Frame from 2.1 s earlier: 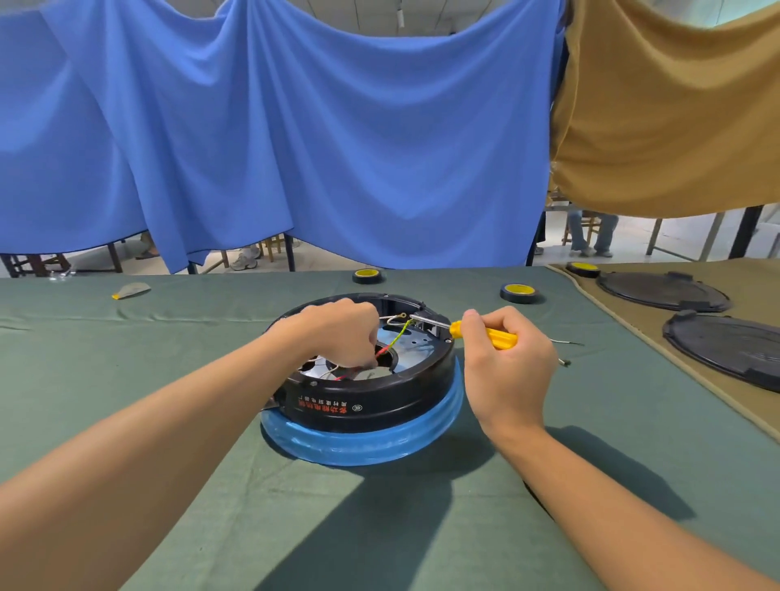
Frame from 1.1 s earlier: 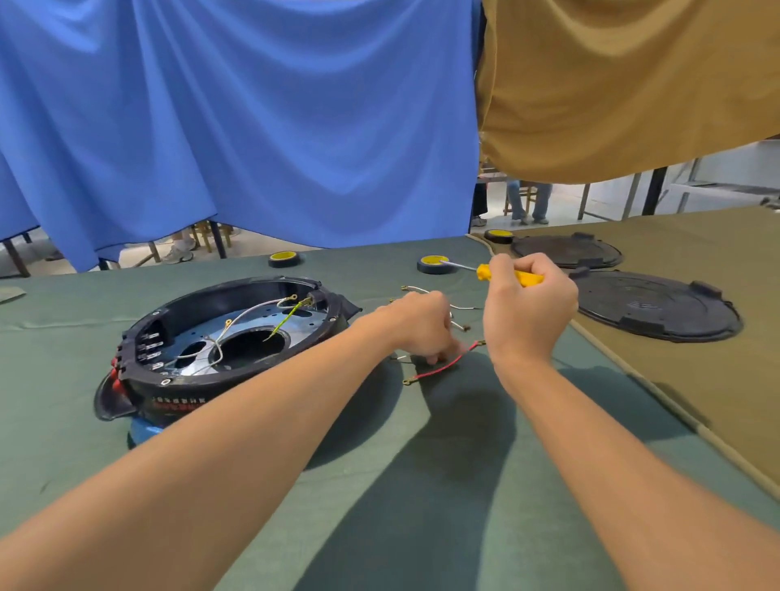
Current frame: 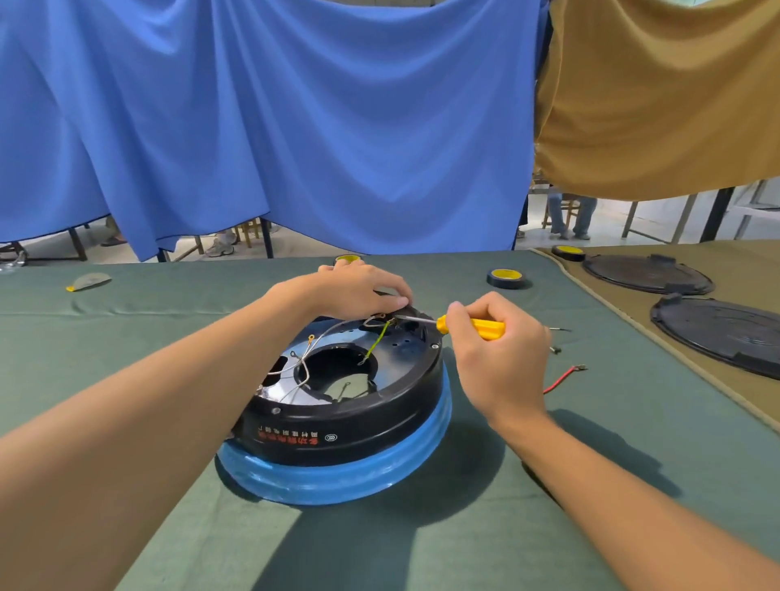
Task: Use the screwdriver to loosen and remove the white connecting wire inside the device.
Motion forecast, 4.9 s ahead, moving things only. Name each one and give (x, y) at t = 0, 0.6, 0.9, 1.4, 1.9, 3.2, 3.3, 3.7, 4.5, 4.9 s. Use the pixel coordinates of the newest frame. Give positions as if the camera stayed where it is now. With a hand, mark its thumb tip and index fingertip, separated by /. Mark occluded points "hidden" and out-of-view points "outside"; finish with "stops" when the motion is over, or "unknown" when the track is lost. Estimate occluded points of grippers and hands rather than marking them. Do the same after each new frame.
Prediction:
yellow-handled screwdriver: (452, 324) (443, 337) (444, 334) (449, 333) (439, 342) (477, 323) (493, 316) (523, 314) (636, 299) (655, 302)
yellow-green wire: (377, 340) (377, 340) (377, 340) (377, 340) (377, 340) (377, 340) (377, 340) (422, 341) (529, 343) (581, 402)
left hand: (406, 292)/(414, 305) (413, 301)/(422, 315) (410, 302)/(415, 316) (413, 300)/(417, 316) (412, 300)/(417, 303) (371, 290)/(351, 307) (382, 333)/(352, 355) (386, 358)/(359, 382) (498, 340)/(483, 350) (563, 387)/(543, 377)
right hand: (457, 300)/(457, 329) (444, 313)/(454, 343) (447, 308)/(454, 339) (460, 310)/(456, 339) (440, 319)/(453, 349) (488, 305)/(484, 334) (505, 304)/(497, 328) (536, 304)/(527, 323) (651, 296)/(651, 310) (670, 296)/(674, 309)

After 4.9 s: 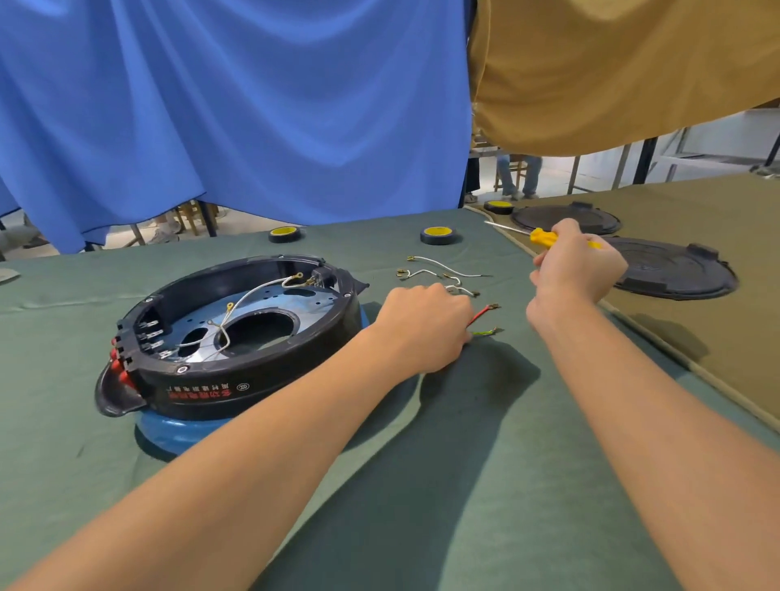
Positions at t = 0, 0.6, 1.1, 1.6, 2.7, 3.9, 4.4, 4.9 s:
round black and blue electric cooker base: (238, 351) (238, 351) (240, 357) (248, 375) (235, 344) (230, 327) (222, 319) (232, 316)
yellow-handled screwdriver: (544, 238) (481, 244) (373, 268) (330, 286) (294, 256) (318, 237) (317, 231) (213, 315)
yellow-green wire: (483, 334) (466, 338) stops
left hand: (471, 324)/(456, 318) (369, 250)/(366, 258) (290, 254)/(304, 253) (266, 261)/(257, 261) (191, 257)/(208, 271) (158, 287)/(190, 283) (159, 289)/(203, 280) (162, 287)/(194, 263)
right hand: (557, 231)/(557, 242) (491, 233)/(488, 249) (378, 243)/(379, 272) (330, 256)/(338, 287) (300, 225)/(296, 253) (325, 221)/(317, 236) (321, 208)/(320, 230) (206, 291)/(223, 314)

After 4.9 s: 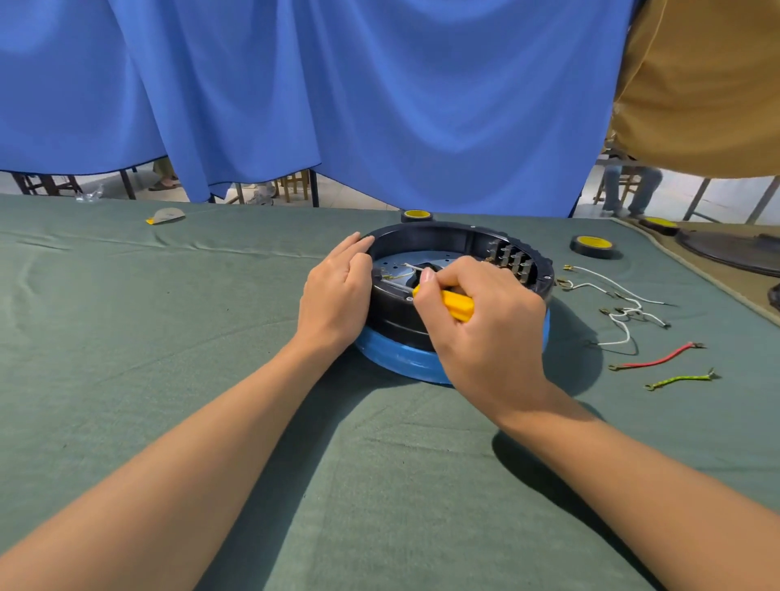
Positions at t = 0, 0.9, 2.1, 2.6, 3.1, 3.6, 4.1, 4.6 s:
yellow-handled screwdriver: (433, 296) (427, 293) (429, 296) (419, 303) (428, 295) (410, 298) (543, 221) (577, 271)
branched white wire bundle: (417, 268) (417, 268) (417, 268) (417, 268) (417, 268) (417, 268) (417, 268) (505, 266)
left hand: (357, 254)/(374, 234) (362, 255)/(373, 232) (363, 254)/(375, 232) (364, 260)/(393, 252) (363, 259)/(391, 245) (369, 262)/(390, 259) (363, 246)/(388, 241) (480, 273)/(470, 269)
right hand: (433, 269)/(440, 296) (426, 264)/(435, 295) (429, 263)/(441, 301) (411, 267)/(422, 306) (421, 265)/(436, 303) (406, 263)/(415, 300) (562, 198)/(556, 235) (587, 258)/(573, 276)

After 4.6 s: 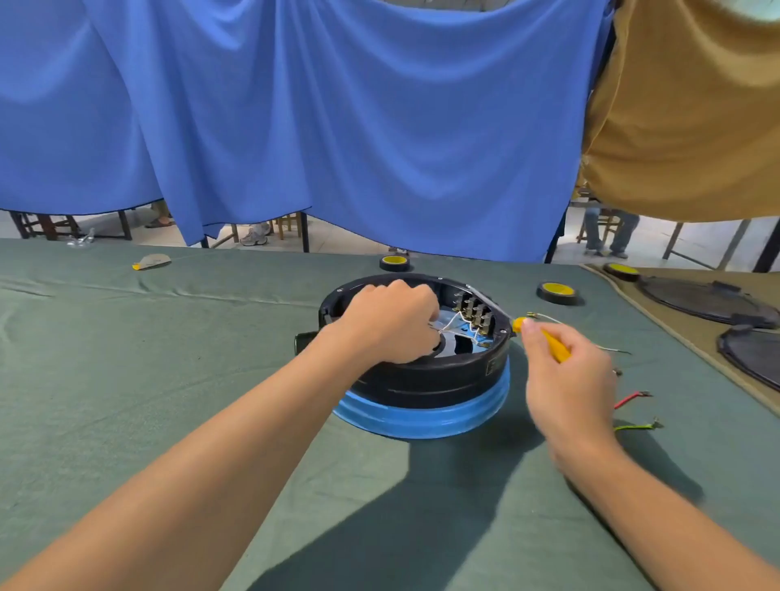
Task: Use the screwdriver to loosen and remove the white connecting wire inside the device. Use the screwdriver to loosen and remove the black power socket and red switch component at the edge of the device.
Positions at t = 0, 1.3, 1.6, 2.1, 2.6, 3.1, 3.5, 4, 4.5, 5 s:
yellow-handled screwdriver: (522, 325) (617, 290) (658, 290) (724, 341) (714, 341) (690, 347) (669, 354) (649, 354) (605, 318) (483, 316)
branched white wire bundle: (451, 323) (519, 293) (638, 323) (710, 368) (713, 381) (712, 393) (688, 391) (683, 396) (660, 412) (660, 412)
left hand: (436, 326)/(429, 321) (474, 280)/(457, 291) (575, 304)/(553, 311) (597, 366)/(599, 362) (612, 376)/(613, 384) (653, 384)/(629, 392) (575, 392)/(600, 363) (545, 363)/(581, 355) (511, 323)/(520, 325) (371, 312)/(381, 308)
right hand: (529, 314)/(519, 330) (635, 287)/(608, 306) (631, 297)/(636, 303) (688, 363)/(708, 349) (705, 348)/(720, 339) (697, 352)/(704, 346) (671, 355)/(679, 348) (651, 355)/(659, 350) (596, 319)/(601, 333) (483, 318)/(484, 334)

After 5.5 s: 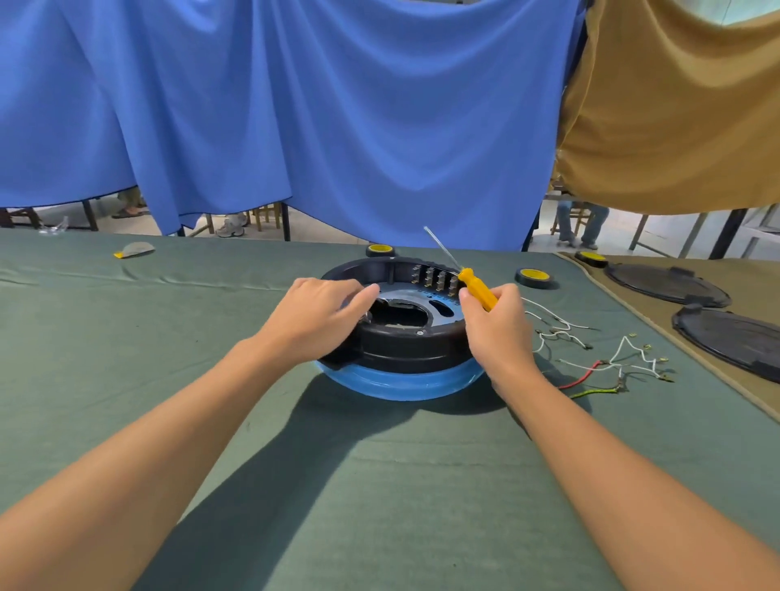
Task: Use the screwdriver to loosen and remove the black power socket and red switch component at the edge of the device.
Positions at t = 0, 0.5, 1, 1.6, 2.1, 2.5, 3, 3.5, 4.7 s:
round black and blue electric cooker base: (402, 328) (402, 330) (391, 325) (372, 313) (365, 311) stops
yellow-handled screwdriver: (466, 275) (468, 284) (456, 278) (457, 279) (448, 336) (466, 337) (452, 338) stops
left hand: (370, 282)/(341, 315) (367, 298)/(360, 334) (403, 297)/(380, 336) (416, 315)/(383, 327) (412, 312)/(386, 307) (409, 313)/(391, 298) (404, 313)/(392, 297) (408, 313)/(399, 294) (403, 291)/(391, 306)
right hand: (466, 285)/(477, 300) (458, 292)/(457, 325) (446, 291)/(450, 316) (456, 292)/(461, 306) (439, 338)/(445, 352) (459, 339)/(456, 338) (444, 333)/(454, 351) (441, 329)/(451, 351) (443, 328)/(449, 345)

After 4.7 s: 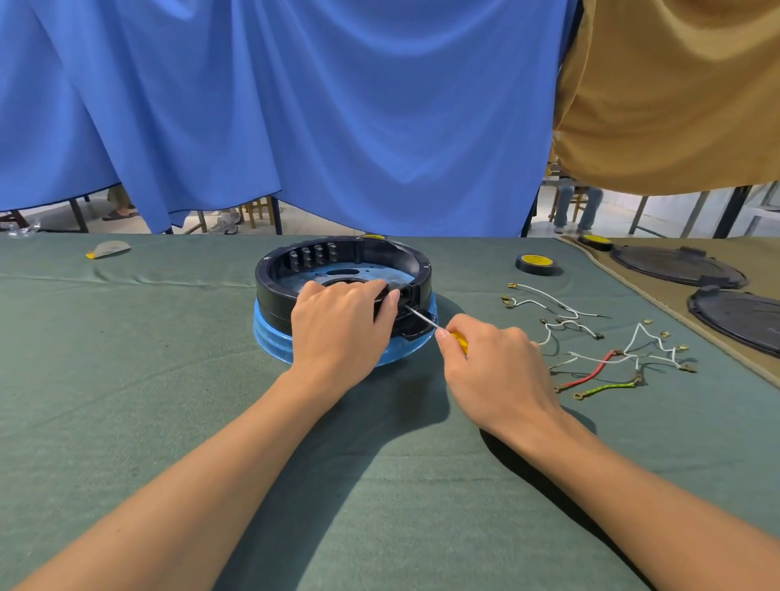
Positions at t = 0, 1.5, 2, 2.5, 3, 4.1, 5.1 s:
round black and blue electric cooker base: (345, 303) (345, 303) (345, 303) (345, 303) (345, 303) (368, 314) (392, 327)
yellow-handled screwdriver: (447, 333) (537, 278) (538, 288) (537, 319) (529, 334) (493, 311) (375, 296)
black power socket: (397, 301) (466, 288) (523, 339) (536, 369) (530, 368) hidden (542, 360)
left hand: (393, 282)/(380, 299) (459, 288)/(446, 278) (504, 341)/(479, 318) (426, 329)/(422, 324) (421, 326)/(404, 312) (430, 296)/(408, 328) (267, 265)/(281, 277)
right hand: (439, 322)/(446, 340) (535, 268)/(525, 299) (498, 317)/(523, 306) (512, 331)/(528, 336) (512, 376)/(521, 354) (455, 302)/(483, 335) (360, 304)/(360, 305)

